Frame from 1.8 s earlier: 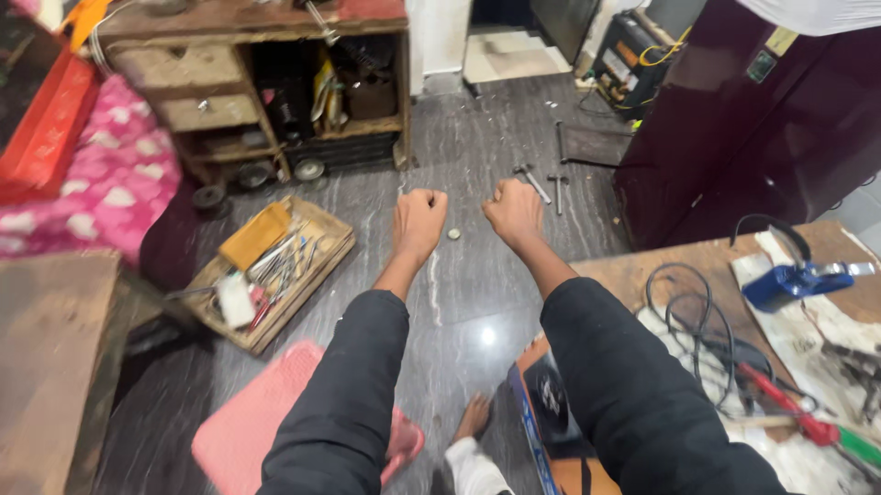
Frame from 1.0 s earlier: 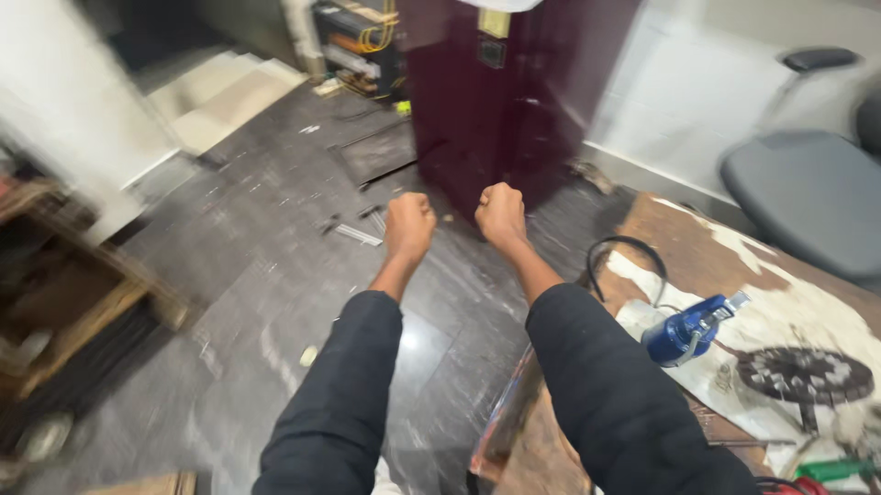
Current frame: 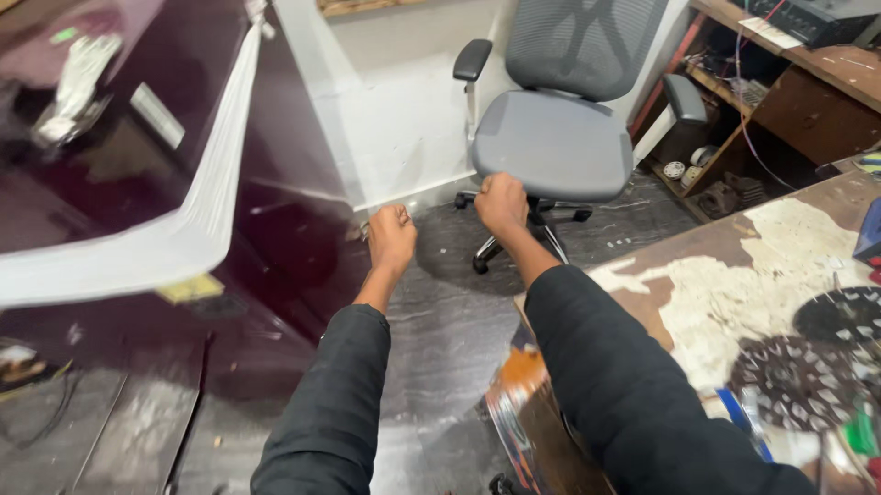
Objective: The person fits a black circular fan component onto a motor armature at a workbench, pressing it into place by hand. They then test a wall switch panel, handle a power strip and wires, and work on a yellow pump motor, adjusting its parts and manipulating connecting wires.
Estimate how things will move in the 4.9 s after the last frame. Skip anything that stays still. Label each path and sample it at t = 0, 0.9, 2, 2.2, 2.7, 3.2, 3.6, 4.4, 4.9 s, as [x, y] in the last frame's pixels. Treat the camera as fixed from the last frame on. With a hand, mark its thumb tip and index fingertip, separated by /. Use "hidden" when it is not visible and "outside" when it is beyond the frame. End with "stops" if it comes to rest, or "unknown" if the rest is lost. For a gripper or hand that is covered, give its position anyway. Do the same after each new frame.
left hand: [405, 218]/[400, 228] [595, 157]/[573, 156] [754, 173]/[729, 168] [756, 180]/[728, 178] [751, 188]/[725, 185] [712, 188]/[694, 184] [720, 202]/[703, 196] [793, 220]/[810, 222] [791, 214]/[803, 217]
right hand: [486, 194]/[484, 191] [669, 191]/[670, 194] [825, 243]/[822, 246] [822, 260]/[819, 264] [806, 269]/[803, 288] [796, 268]/[794, 287] [797, 267]/[802, 287] [853, 268]/outside [856, 290]/[867, 302]

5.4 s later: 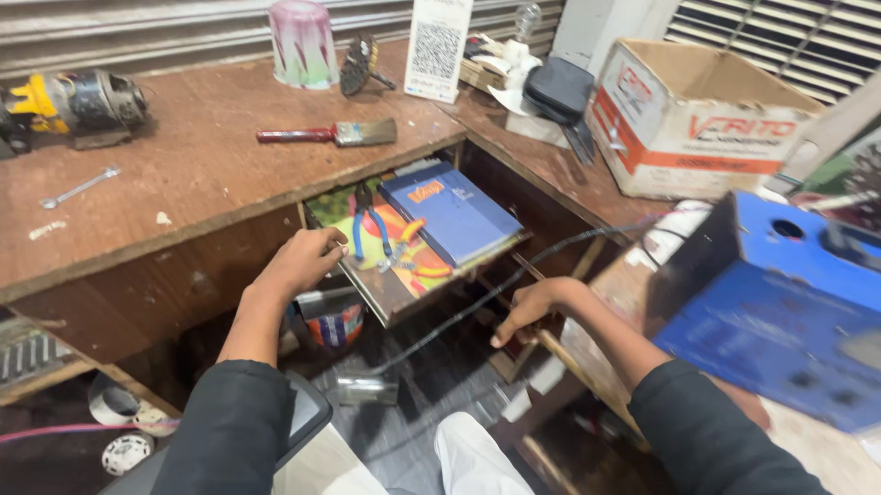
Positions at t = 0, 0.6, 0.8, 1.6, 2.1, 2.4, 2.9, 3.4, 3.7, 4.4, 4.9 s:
red-handled paintbrush: [333, 133] [333, 133] [333, 133] [333, 133] [333, 133] [290, 122] [238, 107] stops
Google Pay QR code stand: [436, 49] [436, 49] [436, 49] [436, 49] [436, 49] [431, 59] [399, 72] [314, 94] [325, 95] [337, 101] [336, 90]
black round fan stator with shaft: [359, 65] [359, 65] [359, 65] [359, 65] [359, 65] [359, 65] [353, 71] [275, 82] [250, 94] [247, 85] [247, 85]
switch and socket board with light bulb: [489, 60] [489, 60] [489, 60] [489, 60] [489, 60] [489, 60] [489, 60] [489, 60] [489, 60] [482, 70] [452, 81]
left hand: [346, 251]/[344, 242] [283, 161]/[283, 156] [283, 167]/[281, 157] [316, 179]/[284, 154] [318, 182]/[284, 163] [280, 175]/[247, 168] [321, 148]/[309, 120] [308, 127]/[266, 133] [252, 133]/[255, 148] [294, 125]/[303, 154] [349, 158]/[334, 139]
right hand: [498, 342]/[526, 341] [478, 181]/[487, 187] [467, 138]/[477, 129] [482, 135]/[498, 132] [459, 116]/[470, 92] [436, 106]/[439, 105] [396, 127]/[401, 129] [337, 145]/[332, 143] [334, 147]/[336, 141] [472, 117]/[497, 76] [470, 124]/[461, 90]

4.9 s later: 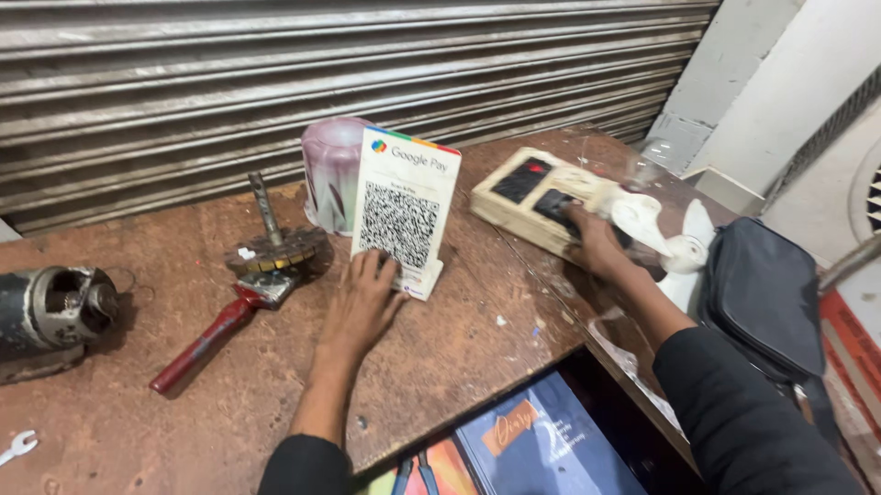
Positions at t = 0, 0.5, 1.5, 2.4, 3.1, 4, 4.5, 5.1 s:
Google Pay QR code stand: [403, 213] [394, 205] [381, 194] stops
switch and socket board with light bulb: [557, 203] [507, 238] [523, 266] stops
yellow and black pump motor: [30, 313] [30, 313] [30, 313] [30, 313] [30, 313] [33, 294] [65, 295] [221, 277]
left hand: [409, 298]/[393, 271] [380, 273]/[362, 240] [388, 283]/[362, 273] [394, 295]/[371, 277] [380, 291]/[363, 281] [86, 308]/[56, 293] [92, 293]/[101, 299] [228, 280]/[241, 284]
right hand: [570, 247]/[565, 203] [547, 256]/[546, 239] [551, 336]/[510, 274] [516, 316]/[520, 259] [507, 311]/[523, 245] [109, 307]/[91, 231] [148, 321]/[128, 230] [273, 309]/[285, 234]

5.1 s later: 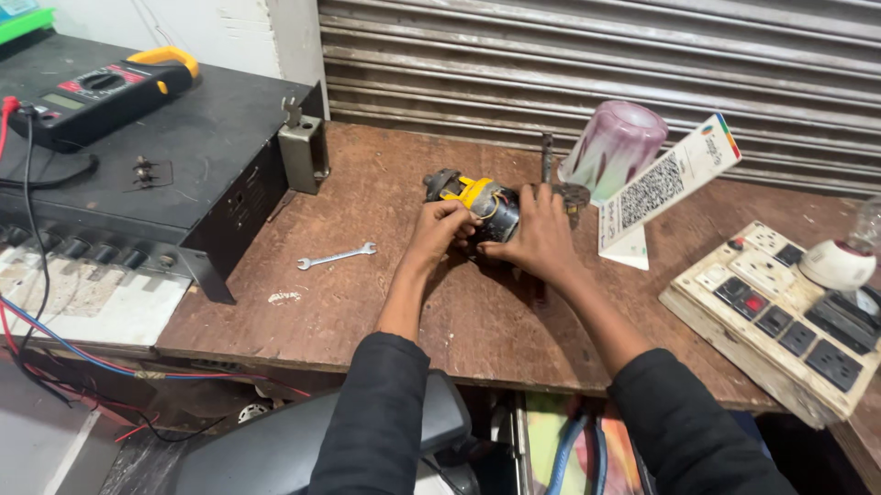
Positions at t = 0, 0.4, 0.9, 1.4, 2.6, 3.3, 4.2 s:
yellow and black pump motor: [482, 206] [509, 219] stops
left hand: [469, 213]/[477, 221] [495, 219]/[501, 224] [499, 239]/[503, 219] [506, 232]/[499, 221] [498, 212]/[482, 230] [493, 227]/[492, 227] [497, 221]/[502, 223]
right hand: [487, 252]/[522, 196] [513, 261]/[548, 201] [501, 255]/[537, 201] [502, 257]/[538, 201] [499, 255]/[516, 216] [498, 255]/[522, 211] [514, 232]/[515, 225]

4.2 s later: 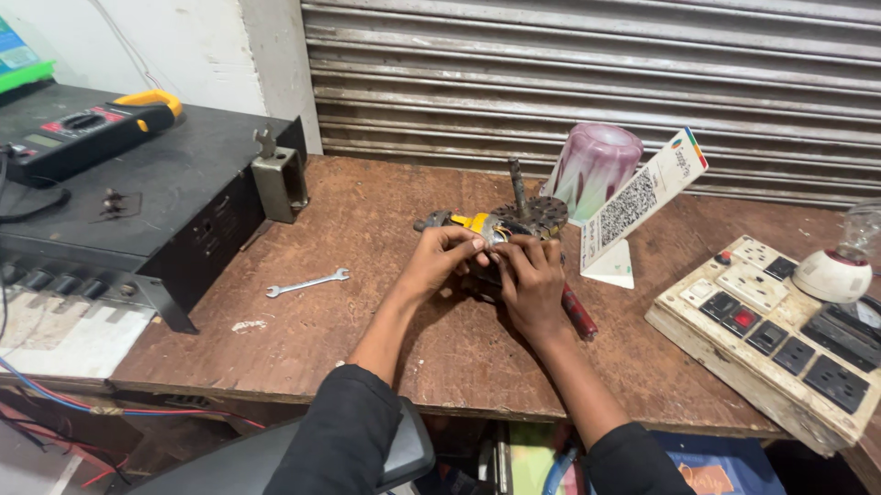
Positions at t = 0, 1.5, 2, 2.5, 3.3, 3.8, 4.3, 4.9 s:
left hand: [482, 246]/[488, 248] [477, 235]/[472, 235] [427, 218]/[419, 209] [415, 218]/[416, 227] [447, 224]/[431, 217] stops
right hand: [499, 256]/[499, 249] [518, 245]/[520, 242] [502, 249]/[533, 223] [560, 234]/[552, 234] [544, 247]/[552, 237] [543, 244]/[555, 235] [540, 249]/[551, 237] [538, 254]/[549, 236]

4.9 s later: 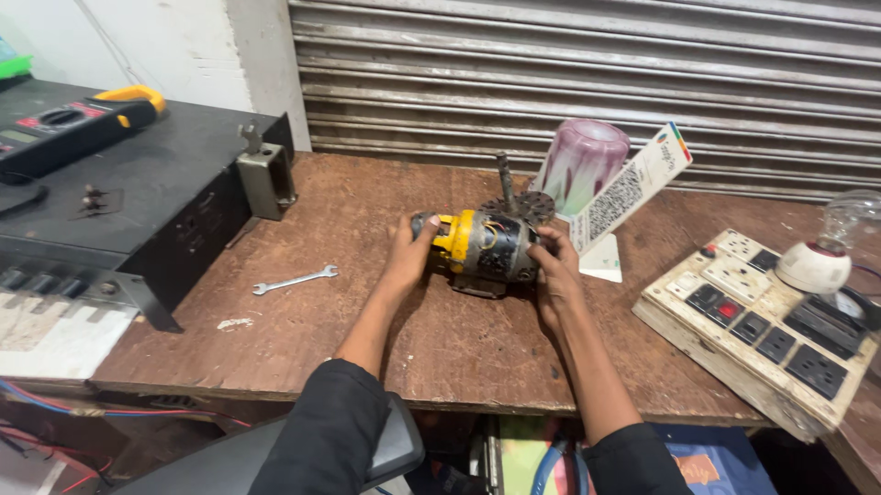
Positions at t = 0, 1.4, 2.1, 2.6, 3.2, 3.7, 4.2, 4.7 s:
left hand: [434, 218]/[422, 210] [476, 229]/[452, 191] [511, 275]/[503, 223] [507, 257]/[480, 201] [469, 228]/[464, 227] [451, 216]/[442, 219] [485, 249]/[469, 218] [504, 361]/[496, 343]
right hand: [528, 250]/[538, 232] [521, 287]/[525, 283] [520, 279]/[523, 284] [519, 273]/[525, 278] [512, 277]/[522, 267] [525, 272]/[535, 264] [513, 287]/[527, 242] [528, 375]/[537, 344]

